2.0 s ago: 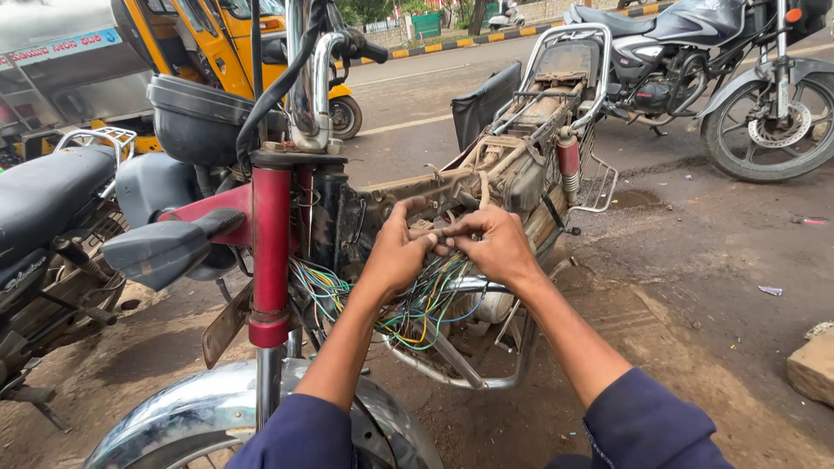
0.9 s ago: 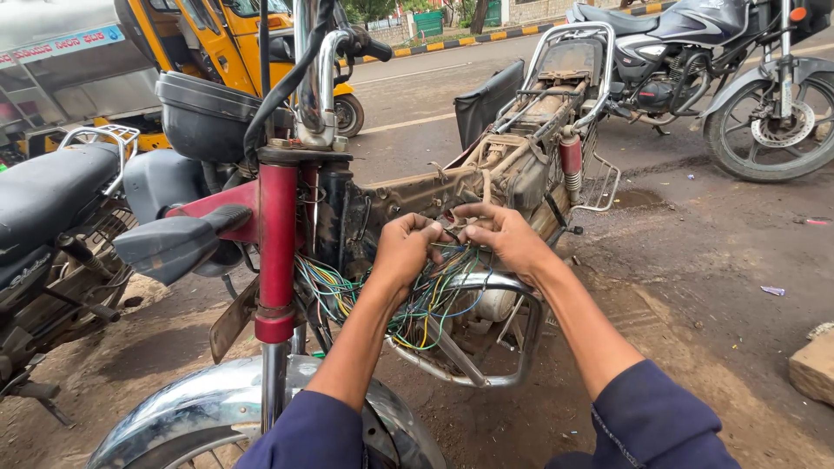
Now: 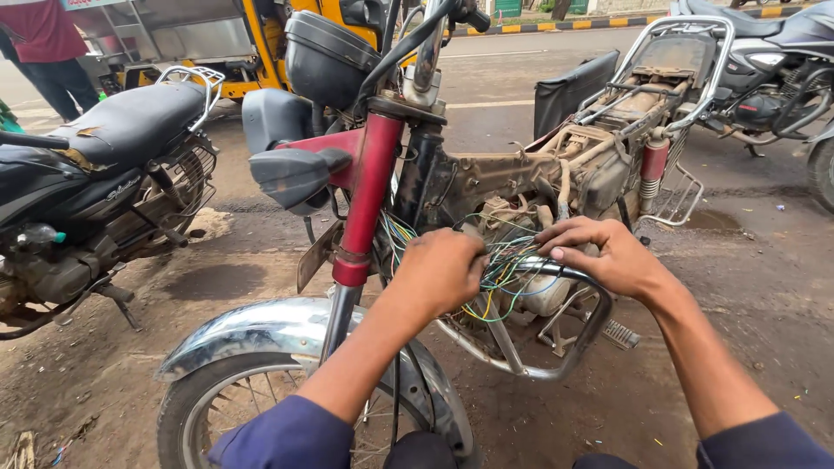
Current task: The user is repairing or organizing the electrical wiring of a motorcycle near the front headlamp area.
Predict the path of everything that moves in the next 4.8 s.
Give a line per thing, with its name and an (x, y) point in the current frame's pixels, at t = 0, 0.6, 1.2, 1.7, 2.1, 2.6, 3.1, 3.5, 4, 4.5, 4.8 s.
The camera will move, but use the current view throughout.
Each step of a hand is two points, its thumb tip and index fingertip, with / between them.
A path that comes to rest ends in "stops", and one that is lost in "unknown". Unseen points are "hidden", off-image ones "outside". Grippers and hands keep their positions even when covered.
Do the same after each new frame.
bundle of multicolored wires: (493, 271) (481, 268) (463, 268) (449, 260) (476, 257) (468, 260) (464, 265) (464, 266) (468, 263) (467, 270) (465, 270)
left hand: (480, 262)/(474, 260) (451, 235)/(448, 223) (470, 327)/(459, 304) (499, 318)/(468, 264) (443, 260)/(432, 211) (505, 294)/(505, 291) (512, 290)/(520, 291) (492, 294)/(494, 292) (427, 268)/(442, 269) (381, 249)/(389, 223) (373, 215)/(379, 190)
right hand: (554, 258)/(541, 252) (551, 238)/(543, 213) (502, 305)/(491, 278) (516, 284)/(519, 277) (524, 290)/(522, 269) (532, 281)/(531, 268) (525, 298)/(534, 300) (518, 308)/(532, 281) (513, 309)/(515, 295) stops

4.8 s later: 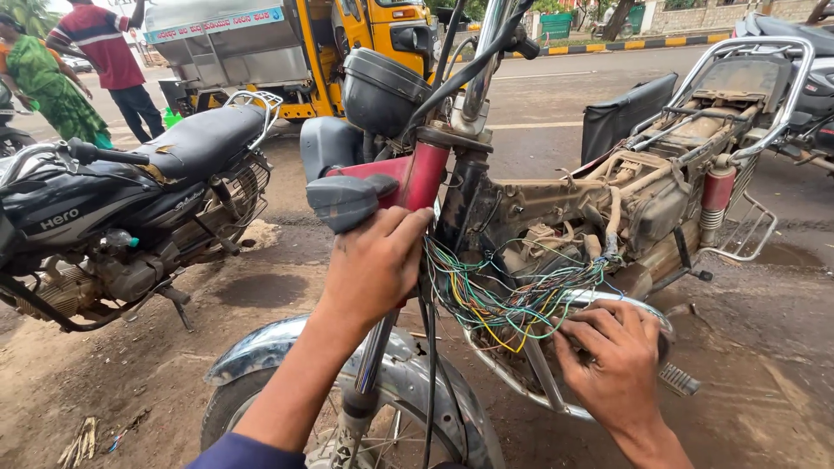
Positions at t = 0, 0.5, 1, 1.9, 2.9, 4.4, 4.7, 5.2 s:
bundle of multicolored wires: (508, 297) (513, 286) (511, 285) (493, 299) (492, 301) (501, 296) (525, 297) (541, 296)
left hand: (420, 237)/(428, 215) (537, 338)/(547, 322) (528, 348)/(532, 339) (522, 388)/(527, 345) (440, 279)/(426, 264) (438, 293)/(429, 259) (469, 250)/(463, 227) (559, 220)/(544, 229)
right hand: (556, 337)/(563, 326) (576, 340)/(578, 324) (578, 344)/(579, 333) (459, 243)/(454, 235) (437, 235)/(442, 240) (474, 192)/(480, 188) (536, 197)/(536, 189) (617, 264)/(599, 257)

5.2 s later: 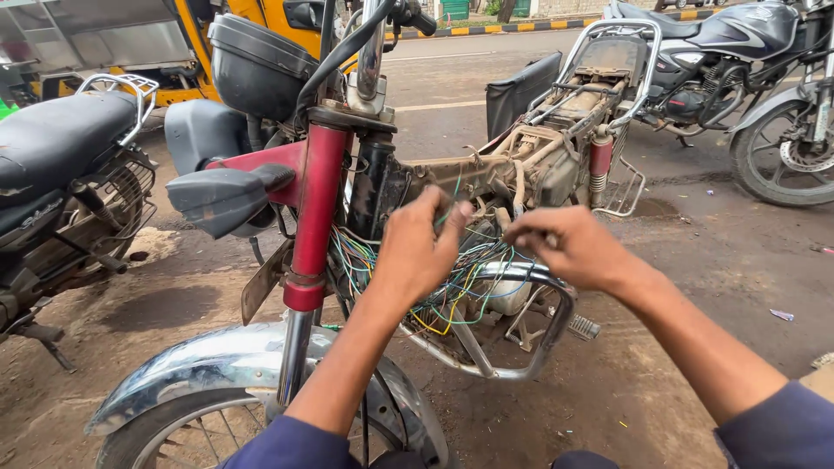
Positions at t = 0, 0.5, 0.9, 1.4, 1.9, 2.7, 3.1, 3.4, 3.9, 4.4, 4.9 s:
bundle of multicolored wires: (456, 278) (478, 256) (478, 258) (476, 259) (465, 267) (464, 259) (463, 261) (453, 263) (449, 268) (445, 275) (436, 278)
left hand: (463, 200)/(451, 210) (476, 262)/(465, 248) (474, 231)/(468, 229) (476, 235)/(473, 228) (482, 233)/(478, 222) (488, 228)/(478, 212) (489, 209)/(474, 210) (501, 219)/(497, 211) (497, 223)/(475, 223) (476, 209)/(466, 224) (481, 205)/(458, 196)
right hand: (522, 237)/(506, 232) (546, 262)/(534, 253) (527, 238)/(524, 237) (509, 247)/(496, 218) (502, 245)/(499, 226) (513, 221)/(521, 210) (520, 236)/(510, 210) (514, 230)/(513, 213) (515, 238)/(504, 221) (504, 243)/(481, 223) (509, 247)/(486, 241)

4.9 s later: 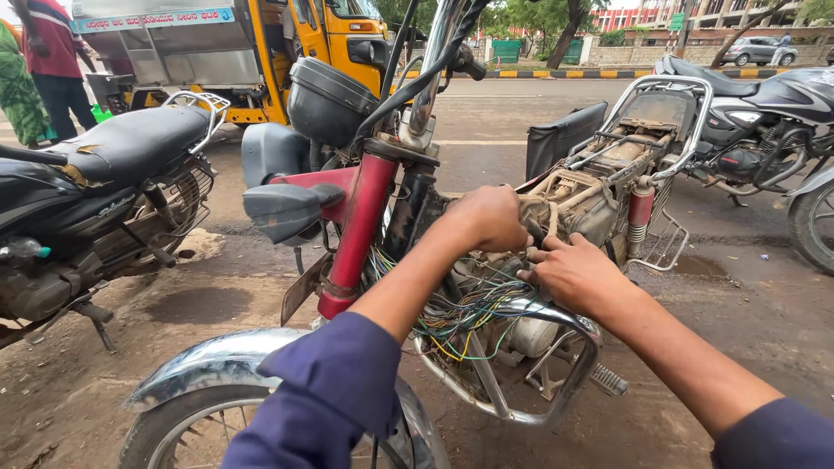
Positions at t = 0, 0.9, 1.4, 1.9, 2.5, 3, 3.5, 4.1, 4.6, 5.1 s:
bundle of multicolored wires: (469, 306) (440, 299) (453, 333) (461, 327) (456, 335) stops
left hand: (521, 239)/(499, 228) (511, 215)/(482, 175) (514, 274)/(517, 305) (512, 306)/(519, 301) (508, 303)/(510, 308) (513, 314)/(510, 318) (510, 306)/(508, 309) (505, 322)/(511, 322) (500, 311)/(501, 313) (496, 322)/(504, 317)
right hand: (545, 284)/(523, 275) (532, 274)/(520, 252) (534, 307)/(527, 292) (537, 298)/(522, 320) (514, 311)/(516, 304) (528, 310)/(509, 320) (517, 331)/(522, 308) (528, 316)/(511, 327) (517, 330)/(500, 310) (512, 320)/(496, 328)

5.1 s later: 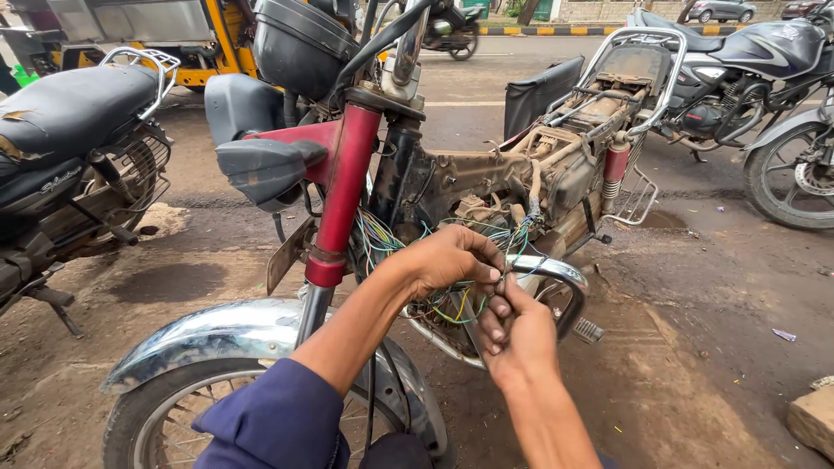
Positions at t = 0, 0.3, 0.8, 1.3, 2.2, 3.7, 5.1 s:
bundle of multicolored wires: (450, 293) (448, 290) (449, 285) (452, 292) (450, 288) (451, 284) (422, 264)
left hand: (494, 277)/(501, 272) (493, 268)/(498, 267) (498, 262)/(497, 262) (498, 270)/(500, 270) (493, 261)/(497, 258) (487, 272)/(494, 269) (478, 293)/(485, 270)
right hand: (510, 274)/(495, 283) (517, 272)/(510, 278) (513, 271)/(513, 259) (524, 278)/(506, 290) (499, 260)/(509, 261) (493, 265)/(507, 263) (502, 374)/(494, 359)

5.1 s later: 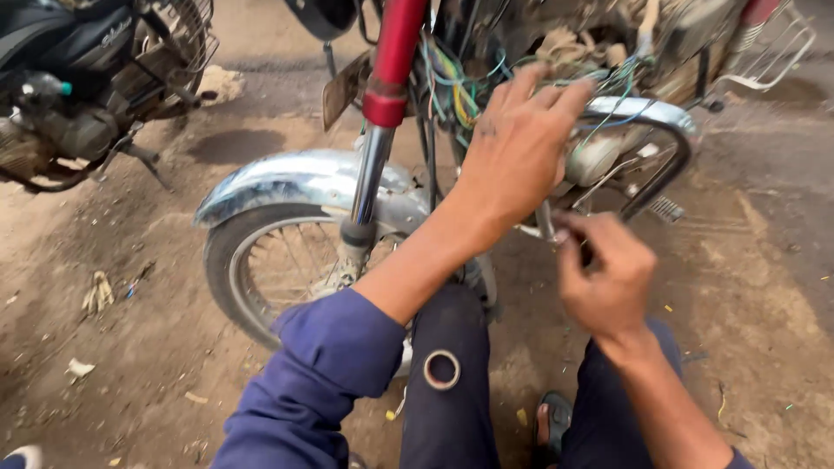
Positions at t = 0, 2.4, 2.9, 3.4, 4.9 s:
bundle of multicolored wires: (489, 98) (520, 115) (520, 115) (520, 115) (565, 94)
roll of electrical tape: (442, 370) hidden (458, 320) hidden hidden

